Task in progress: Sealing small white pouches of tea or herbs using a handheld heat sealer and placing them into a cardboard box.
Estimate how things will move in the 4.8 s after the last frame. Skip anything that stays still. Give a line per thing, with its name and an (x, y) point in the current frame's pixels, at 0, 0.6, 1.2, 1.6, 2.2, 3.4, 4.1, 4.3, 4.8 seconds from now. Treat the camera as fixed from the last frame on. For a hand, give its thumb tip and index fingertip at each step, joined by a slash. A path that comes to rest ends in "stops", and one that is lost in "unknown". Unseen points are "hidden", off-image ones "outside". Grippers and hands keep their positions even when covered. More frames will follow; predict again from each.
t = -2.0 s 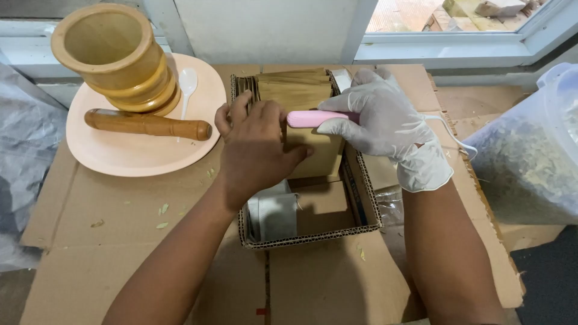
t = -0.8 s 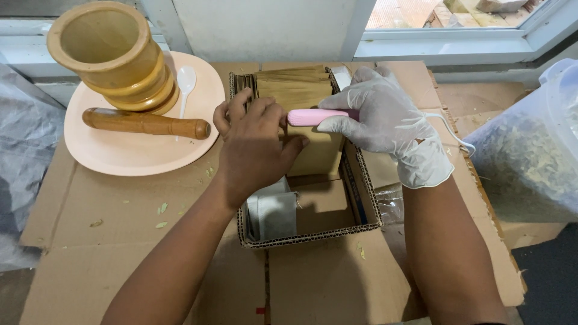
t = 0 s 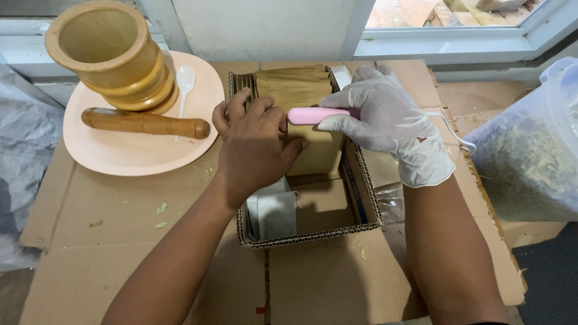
pink handheld heat sealer: (346, 116) (346, 115) (356, 106) (361, 100) (382, 105) (459, 152) (443, 157) (441, 149) (443, 144)
brown paper pouch: (312, 147) (312, 147) (312, 145) (312, 144) (321, 160) stops
left hand: (305, 145)/(278, 133) (304, 142)/(279, 131) (297, 144)/(280, 141) (305, 146)/(276, 140) (315, 125)/(314, 67) (424, 132)/(427, 115) (405, 148)/(414, 133) (397, 137)/(406, 127) (394, 139)/(410, 127)
right hand: (320, 128)/(319, 111) (320, 128)/(318, 114) (329, 121)/(325, 102) (334, 121)/(332, 81) (346, 128)/(337, 77) (423, 153)/(452, 153) (415, 151)/(431, 148) (414, 143)/(431, 139) (414, 145)/(427, 134)

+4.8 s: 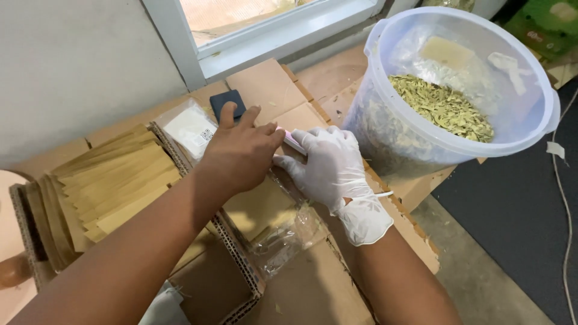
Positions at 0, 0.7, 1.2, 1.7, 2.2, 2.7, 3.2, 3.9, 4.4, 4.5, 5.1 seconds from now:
pink handheld heat sealer: (303, 153) (294, 182) stops
brown paper pouch: (190, 242) (190, 242) (149, 237) (151, 234) (153, 236) (122, 238) (89, 225) (82, 274) (119, 220) (115, 224) (124, 237)
left hand: (268, 158)/(277, 138) (166, 224)/(155, 179) (115, 233)/(106, 203) (127, 235)/(110, 209) (131, 228)/(113, 214) (90, 229)/(81, 227) (76, 235)/(54, 202) (13, 279)/(72, 188) (111, 227)/(101, 206) (112, 228)/(101, 217) (77, 235)/(116, 198)
right hand: (281, 162)/(291, 143) (207, 206)/(189, 177) (130, 222)/(97, 201) (153, 214)/(129, 191) (160, 210)/(130, 191) (127, 229)/(99, 165) (119, 222)/(99, 173) (106, 239)/(80, 183) (127, 215)/(127, 165) (132, 215)/(125, 164) (141, 234)/(113, 188)

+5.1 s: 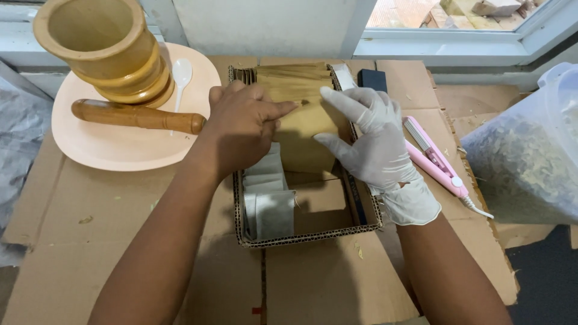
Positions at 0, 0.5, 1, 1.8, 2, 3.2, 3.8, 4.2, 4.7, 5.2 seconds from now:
brown paper pouch: (309, 132) (306, 142) (302, 150) stops
small white tea pouch: (266, 157) (266, 157) (266, 157) (266, 157) (266, 157) (269, 159) (270, 144) (319, 154) (313, 159) (309, 160)
left hand: (269, 117)/(299, 106) (286, 130)/(289, 130) (286, 140)/(287, 131) (285, 156)/(278, 133) (275, 156)/(273, 134) (259, 148)/(248, 154) (259, 137)/(254, 139) (327, 136)/(317, 140) (291, 155)/(295, 140) (295, 149)/(298, 140)
right hand: (314, 137)/(325, 92) (319, 160)/(321, 125) (326, 156)/(317, 120) (315, 142)/(321, 115) (321, 145)/(322, 126) (317, 158)/(310, 149) (317, 157)/(308, 142) (328, 143)/(338, 103) (321, 152)/(316, 122) (324, 148)/(318, 117)

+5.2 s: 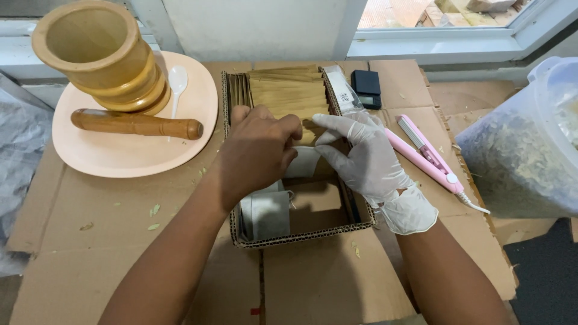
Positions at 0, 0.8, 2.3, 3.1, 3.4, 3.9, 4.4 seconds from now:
pink handheld heat sealer: (424, 155) (424, 155) (438, 147) (421, 104) (351, 122) (343, 128) (352, 136)
left hand: (289, 151)/(291, 142) (294, 139)/(286, 142) (474, 157)/(428, 127) (396, 138)/(384, 67) (289, 157)/(283, 128) (284, 150)/(279, 143) (290, 142)/(285, 141)
right hand: (317, 149)/(310, 119) (313, 143)/(311, 123) (420, 143)/(435, 131) (398, 112)/(411, 79) (334, 139)/(349, 97) (326, 138)/(332, 108) (335, 149)/(339, 121)

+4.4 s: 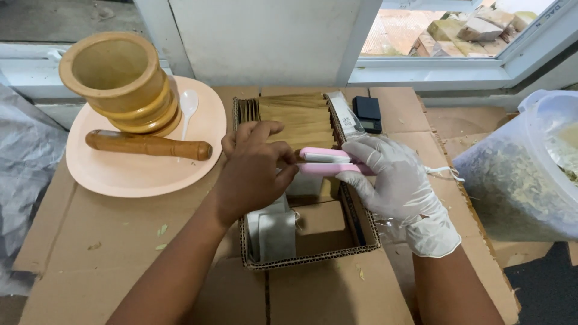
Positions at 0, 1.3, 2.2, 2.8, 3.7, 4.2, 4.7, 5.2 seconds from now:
pink handheld heat sealer: (354, 163) (346, 165) (344, 166) (347, 161) (342, 156) stops
left hand: (294, 166)/(289, 165) (298, 165)/(288, 166) (300, 172)/(292, 166) (315, 171)/(301, 154) (311, 165)/(300, 151) (312, 158)/(297, 154) (308, 154)/(297, 143) (302, 148)/(293, 147)
right hand: (337, 174)/(342, 147) (331, 176)/(332, 146) (330, 177)/(332, 152) (330, 175)/(334, 141) (331, 166)/(342, 141) (327, 162)/(341, 149) (326, 156)/(341, 150) (326, 156)/(342, 152)

